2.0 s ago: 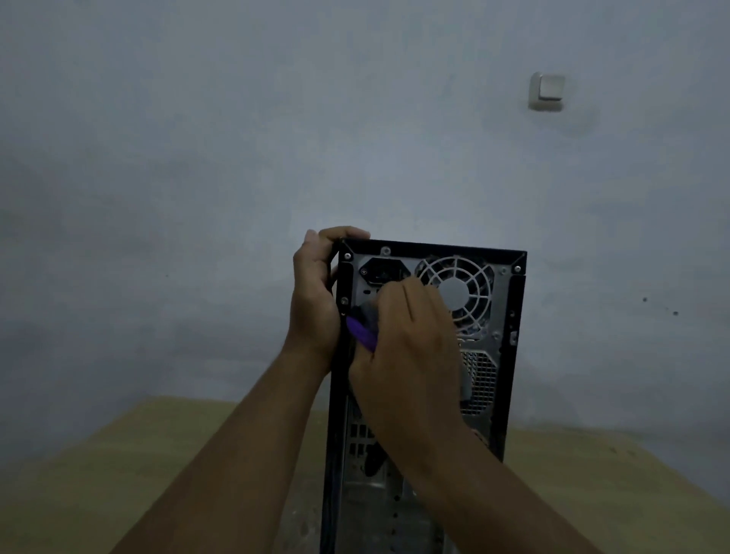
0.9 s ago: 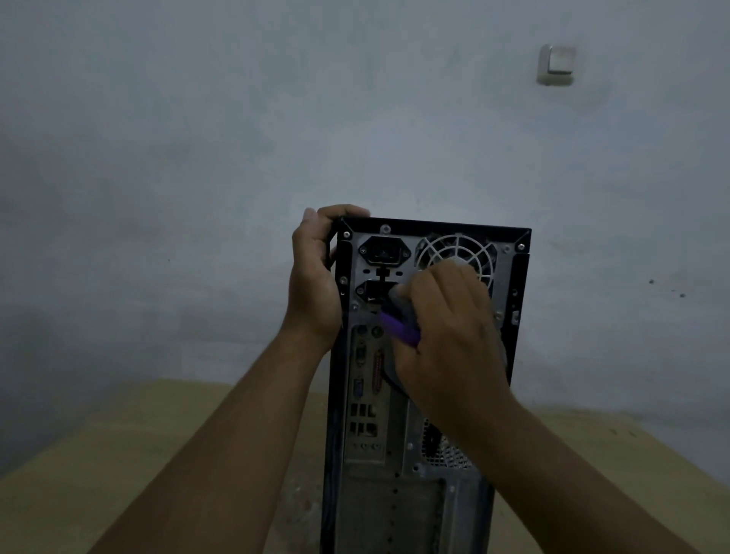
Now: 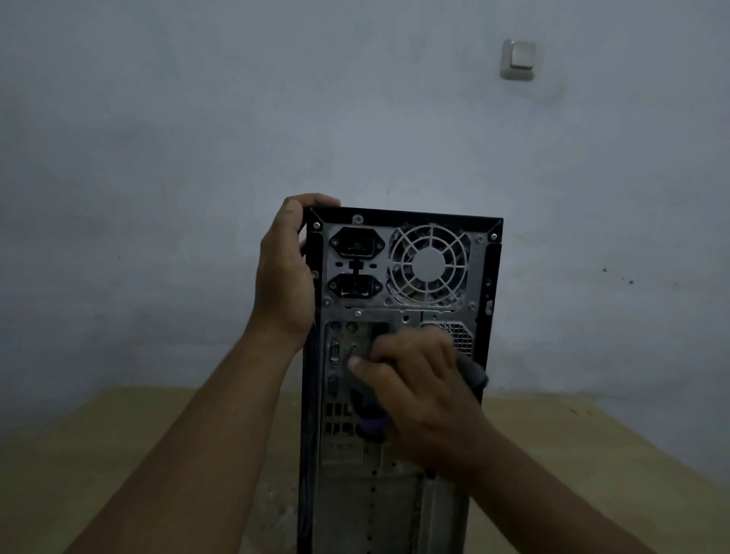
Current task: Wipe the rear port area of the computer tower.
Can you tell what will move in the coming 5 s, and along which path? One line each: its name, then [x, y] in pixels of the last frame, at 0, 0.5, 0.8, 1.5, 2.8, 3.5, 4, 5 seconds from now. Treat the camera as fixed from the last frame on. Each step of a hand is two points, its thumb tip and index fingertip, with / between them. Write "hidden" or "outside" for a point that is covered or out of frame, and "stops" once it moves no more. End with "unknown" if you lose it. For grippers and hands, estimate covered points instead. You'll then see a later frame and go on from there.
grey cloth with purple trim: [372, 409] [372, 390] [421, 291] [380, 352] [413, 277] [409, 337] [426, 361] [392, 432]
left hand: [297, 204]/[341, 208] [299, 205]/[342, 209] [296, 204]/[342, 208] [297, 205]/[342, 209] [308, 207]/[338, 209] [335, 195]/[346, 204] [337, 198]/[343, 217] [337, 349]/[304, 301]
right hand: [357, 378]/[363, 348] [359, 364]/[368, 331] [418, 290]/[427, 254] [380, 332]/[392, 292] [425, 267]/[452, 211] [423, 333]/[447, 272] [439, 365]/[461, 296] [409, 416]/[401, 359]

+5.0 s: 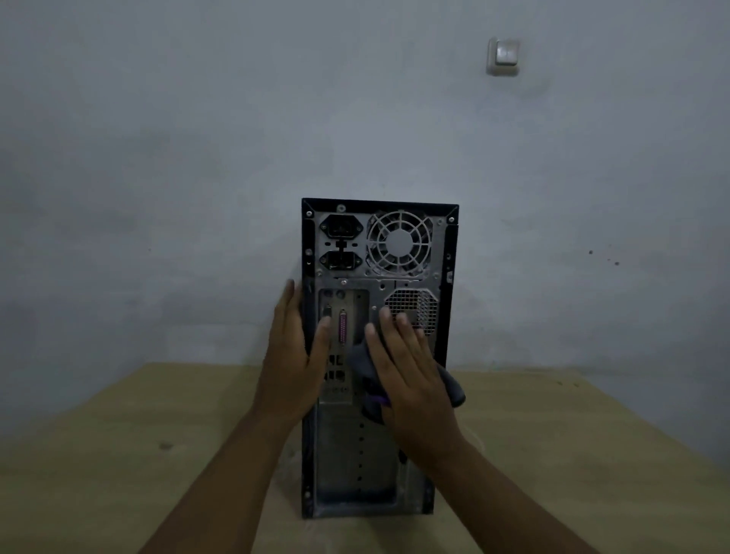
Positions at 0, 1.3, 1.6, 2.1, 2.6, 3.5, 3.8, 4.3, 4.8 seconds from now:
grey cloth with purple trim: [370, 377] [299, 340] [305, 275] [300, 298] [303, 336] [310, 483] [315, 512] [310, 536] [309, 524]
left hand: [325, 312]/[299, 276] [315, 360]/[309, 329] [321, 331]/[302, 298] [324, 340]/[310, 307] [327, 369]/[312, 332] [320, 479]/[317, 460] [305, 503]/[288, 452] [281, 487]/[305, 465] [263, 471]/[284, 464]
right hand: [386, 367]/[375, 319] [316, 338]/[296, 314] [316, 283]/[298, 254] [314, 301]/[302, 283] [309, 330]/[297, 313] [314, 479]/[296, 447] [317, 512]/[293, 478] [306, 542]/[301, 504] [312, 516]/[304, 477]

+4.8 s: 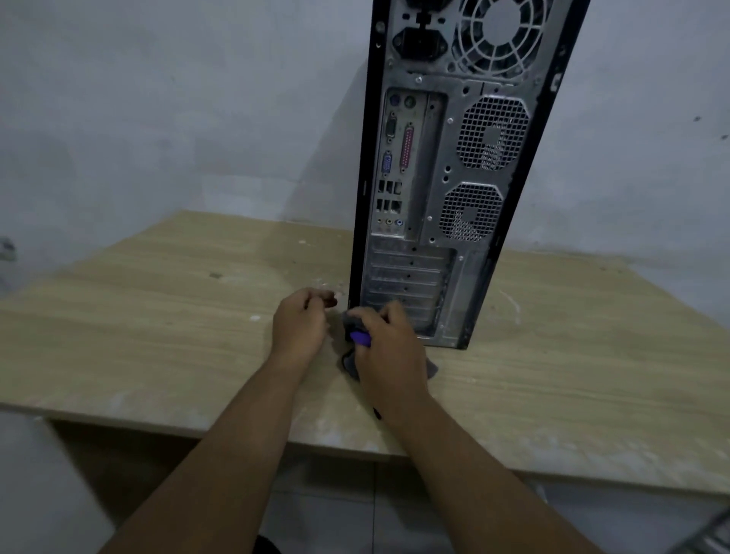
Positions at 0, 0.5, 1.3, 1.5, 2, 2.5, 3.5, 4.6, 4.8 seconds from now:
grey cloth with purple trim: [357, 340] [354, 350] [365, 346] [362, 339] [394, 328] [398, 342] [439, 361] [454, 339] [442, 352]
left hand: [313, 297]/[332, 294] [319, 295]/[338, 297] [333, 285]/[349, 299] [329, 280]/[347, 299] [343, 285]/[349, 297] [367, 292]/[365, 288] [367, 289]/[354, 314] [360, 300]/[345, 310] [361, 301]/[347, 312]
right hand: [360, 335]/[352, 304] [350, 350]/[347, 326] [358, 343]/[364, 332] [359, 340]/[365, 315] [391, 321]/[406, 308] [393, 347]/[402, 319] [377, 321]/[375, 304] [453, 336]/[454, 310] [436, 358]/[440, 329]

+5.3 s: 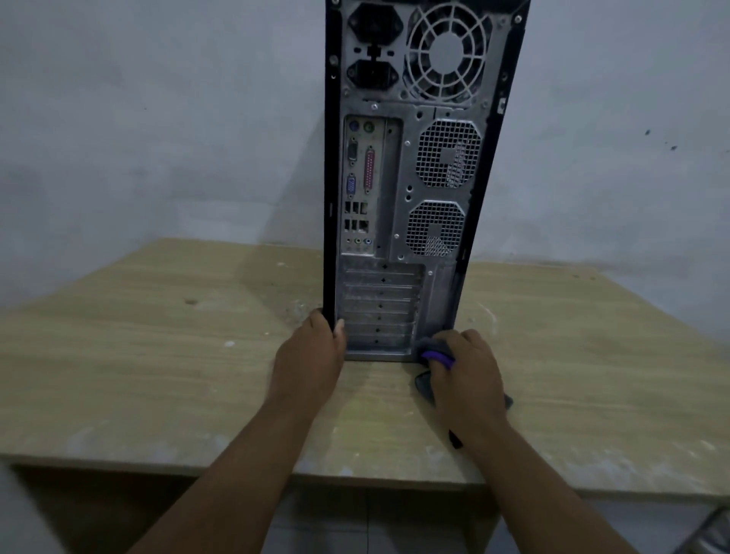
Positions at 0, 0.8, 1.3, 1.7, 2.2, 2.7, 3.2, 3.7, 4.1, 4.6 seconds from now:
grey cloth with purple trim: [433, 359] [440, 325] [443, 317] [474, 268] [464, 335] [454, 366] [455, 353] [486, 209] [509, 155] [546, 65]
left hand: [338, 318]/[324, 327] [342, 315]/[327, 292] [345, 316]/[318, 271] [348, 315]/[325, 270] [341, 282]/[312, 261] [337, 289]/[309, 266] [339, 288]/[315, 263] [345, 276]/[311, 245] [352, 165]/[321, 127] [349, 86]/[333, 64]
right hand: [435, 354]/[428, 339] [448, 334]/[441, 303] [451, 324]/[441, 289] [479, 266]/[471, 230] [469, 337]/[452, 302] [452, 368]/[434, 350] [455, 353]/[440, 329] [486, 202]/[474, 172] [508, 153]/[494, 130] [545, 54]/[548, 35]

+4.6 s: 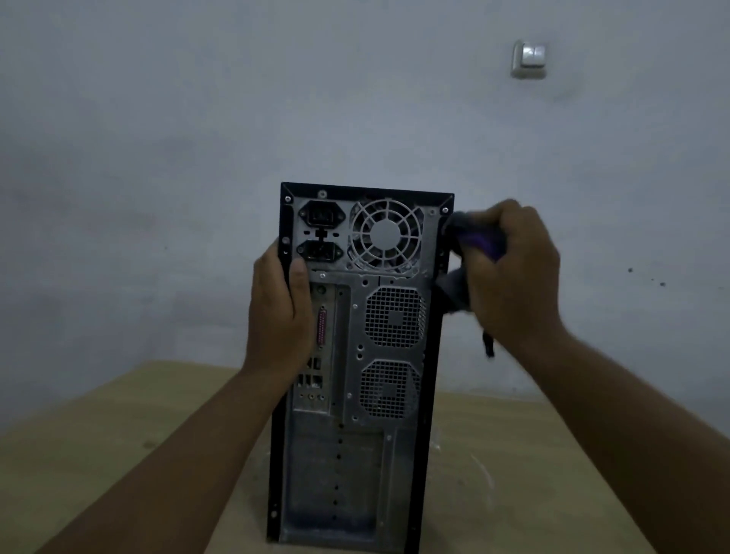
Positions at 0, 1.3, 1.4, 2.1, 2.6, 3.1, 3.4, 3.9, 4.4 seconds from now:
grey cloth with purple trim: [470, 246] [332, 290] [331, 305] [333, 322] [315, 330] [309, 418] [316, 374] [296, 386] [298, 383]
left hand: [296, 259]/[290, 238] [294, 282]/[278, 244] [294, 281]/[276, 244] [289, 284]/[276, 243] [271, 279]/[279, 249] [291, 290]/[279, 246] [302, 303]/[286, 261] [288, 292]/[291, 265] [289, 295]/[295, 266]
right hand: [469, 236]/[466, 225] [336, 276]/[338, 260] [334, 290]/[335, 274] [334, 314]/[334, 291] [318, 321]/[315, 303] [309, 414]/[301, 405] [327, 358]/[320, 341] [303, 365]/[302, 352] [315, 366]/[309, 349]

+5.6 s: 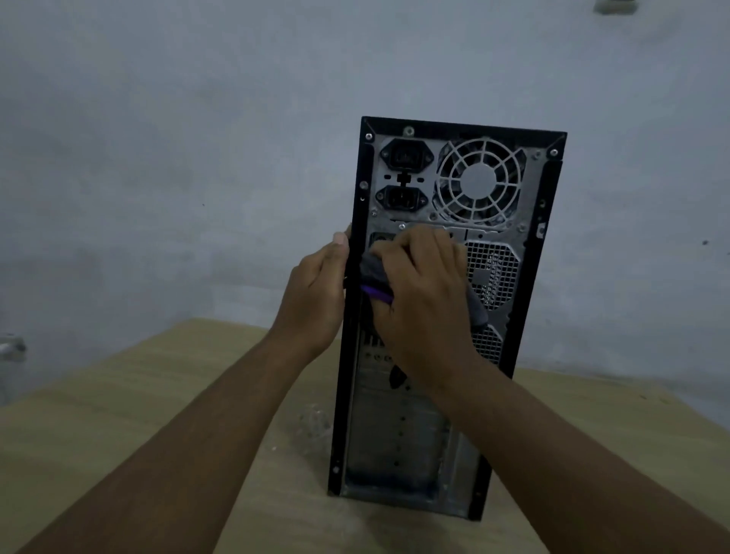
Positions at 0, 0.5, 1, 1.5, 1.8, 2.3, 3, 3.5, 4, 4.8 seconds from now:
grey cloth with purple trim: [375, 283] [394, 281] [411, 278] [432, 275] [430, 344] [571, 313] [584, 319] [555, 358] [549, 393] [456, 350]
left hand: [335, 231]/[375, 233] [353, 248]/[370, 234] [377, 272]/[376, 283] [390, 276]/[374, 298] [395, 277]/[379, 300] stops
right hand: [382, 278]/[383, 252] [400, 281]/[393, 244] [416, 263]/[429, 246] [452, 266]/[461, 252] [450, 326]/[454, 321] [458, 278]/[467, 272] [458, 301]/[461, 281] [442, 341]/[444, 328] [449, 437]/[434, 405] [464, 360]/[454, 324]

